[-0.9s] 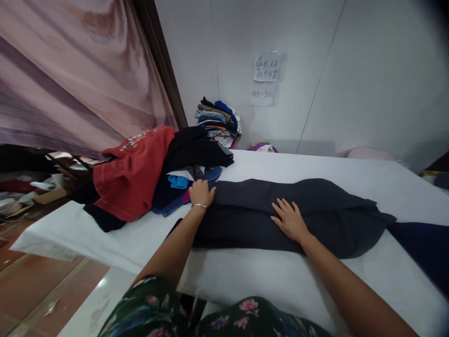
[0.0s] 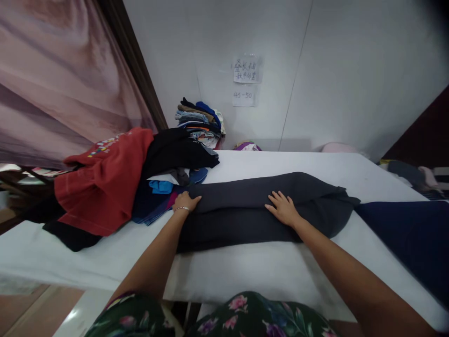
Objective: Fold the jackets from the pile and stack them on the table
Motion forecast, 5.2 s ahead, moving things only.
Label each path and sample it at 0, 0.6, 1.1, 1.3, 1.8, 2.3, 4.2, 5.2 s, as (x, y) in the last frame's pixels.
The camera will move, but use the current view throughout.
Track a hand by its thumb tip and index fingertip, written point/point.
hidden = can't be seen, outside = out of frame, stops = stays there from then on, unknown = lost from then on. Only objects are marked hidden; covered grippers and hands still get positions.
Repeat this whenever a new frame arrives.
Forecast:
right hand: (266, 204)/(267, 196) (297, 185)/(302, 178) (288, 184)/(292, 177) (265, 194)/(266, 186) (255, 208)/(253, 194) (258, 212)/(249, 203) (334, 219)/(329, 211) (315, 230)/(307, 215)

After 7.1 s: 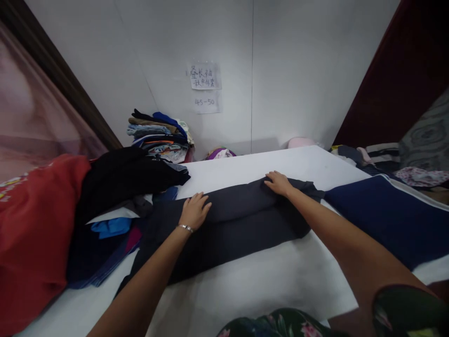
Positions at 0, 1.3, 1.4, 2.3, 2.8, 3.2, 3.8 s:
dark gray jacket: (232, 222) (236, 221) (237, 220) (235, 220) (236, 220) (236, 220) (243, 221)
left hand: (209, 203)/(208, 197) (206, 196)/(200, 200) (206, 197)/(200, 201) (198, 202)/(195, 193) (212, 209)/(211, 199) (182, 215)/(174, 208) (165, 227)/(154, 229)
right hand: (265, 182)/(264, 175) (269, 184)/(275, 186) (269, 185)/(275, 186) (276, 184)/(280, 181) (249, 198)/(248, 190) (248, 200)/(248, 193) (219, 233)/(219, 215)

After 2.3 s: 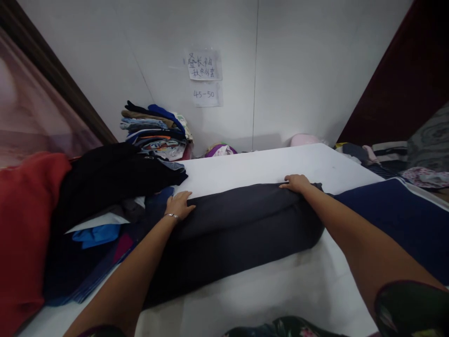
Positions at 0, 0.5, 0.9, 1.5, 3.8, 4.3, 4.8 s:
dark gray jacket: (237, 229) (238, 230) (238, 230) (246, 230) (290, 206) (287, 211) (279, 211)
left hand: (195, 205)/(193, 195) (211, 213)/(210, 202) (178, 220)/(169, 211) (159, 234)/(147, 236) (293, 211)/(285, 194) (298, 215)/(287, 198) unknown
right hand: (280, 186)/(285, 182) (252, 202)/(250, 192) (250, 203)/(251, 196) (218, 242)/(219, 221) unknown

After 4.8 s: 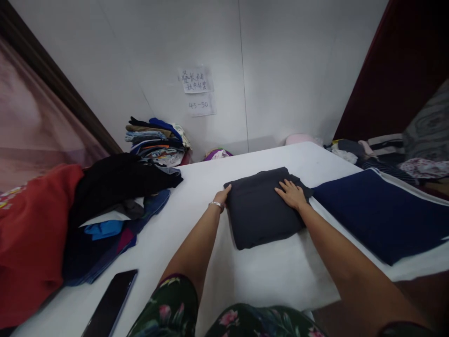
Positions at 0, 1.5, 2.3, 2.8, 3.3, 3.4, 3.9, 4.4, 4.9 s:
dark gray jacket: (264, 206) (234, 241) (237, 241) (238, 242) (239, 242) (238, 242) (240, 242) (240, 238) (241, 235)
right hand: (276, 189)/(280, 182) (261, 212)/(256, 209) (262, 211)/(262, 192) (262, 208)/(256, 203) (259, 206)/(255, 192) (260, 207)/(255, 201) (258, 201)/(257, 196) (258, 191)/(263, 194) (257, 190)/(261, 191)

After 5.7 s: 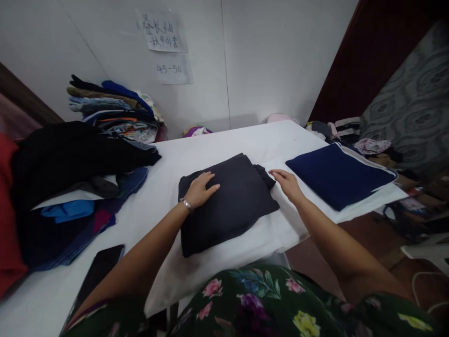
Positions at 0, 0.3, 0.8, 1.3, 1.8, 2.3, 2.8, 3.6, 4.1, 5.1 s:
left hand: (220, 188)/(217, 177) (237, 230)/(238, 208) (226, 199)/(228, 201) (233, 217)/(241, 203) (232, 223)/(246, 211) (227, 228)/(225, 211) (219, 208)/(210, 193) (185, 184)/(183, 185) (217, 181)/(208, 172) (195, 182)/(186, 181)
right hand: (271, 173)/(268, 172) (278, 216)/(277, 217) (252, 221)/(253, 222) (236, 201)/(235, 197) (266, 209)/(265, 210) (268, 201)/(272, 187) (234, 186)/(237, 175) (252, 181)/(255, 172) (219, 173)/(222, 163) (230, 165)/(234, 167)

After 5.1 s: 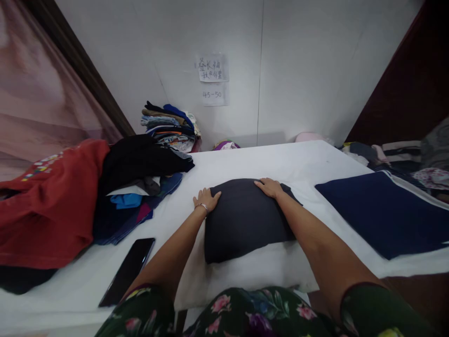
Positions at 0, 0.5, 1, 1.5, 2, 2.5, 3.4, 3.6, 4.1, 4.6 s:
dark gray jacket: (247, 217) (250, 213) (250, 213) (249, 212) (247, 212) (243, 215) (239, 230) (241, 233) (239, 224) (271, 182)
left hand: (221, 192)/(212, 189) (239, 213)/(230, 200) (217, 218)/(203, 212) (217, 212)/(223, 214) (218, 217)/(223, 218) (217, 217)/(222, 217) (211, 232)/(211, 227) (211, 234)/(210, 232) (204, 225)/(207, 223) (237, 178)/(243, 179)
right hand: (255, 180)/(258, 182) (275, 203)/(275, 192) (300, 211)/(305, 201) (306, 253)/(296, 250) (281, 217)/(269, 213) (273, 217)/(271, 214) (271, 238)/(269, 235) (274, 244)/(272, 243) (279, 229)/(275, 224) (310, 179)/(306, 176)

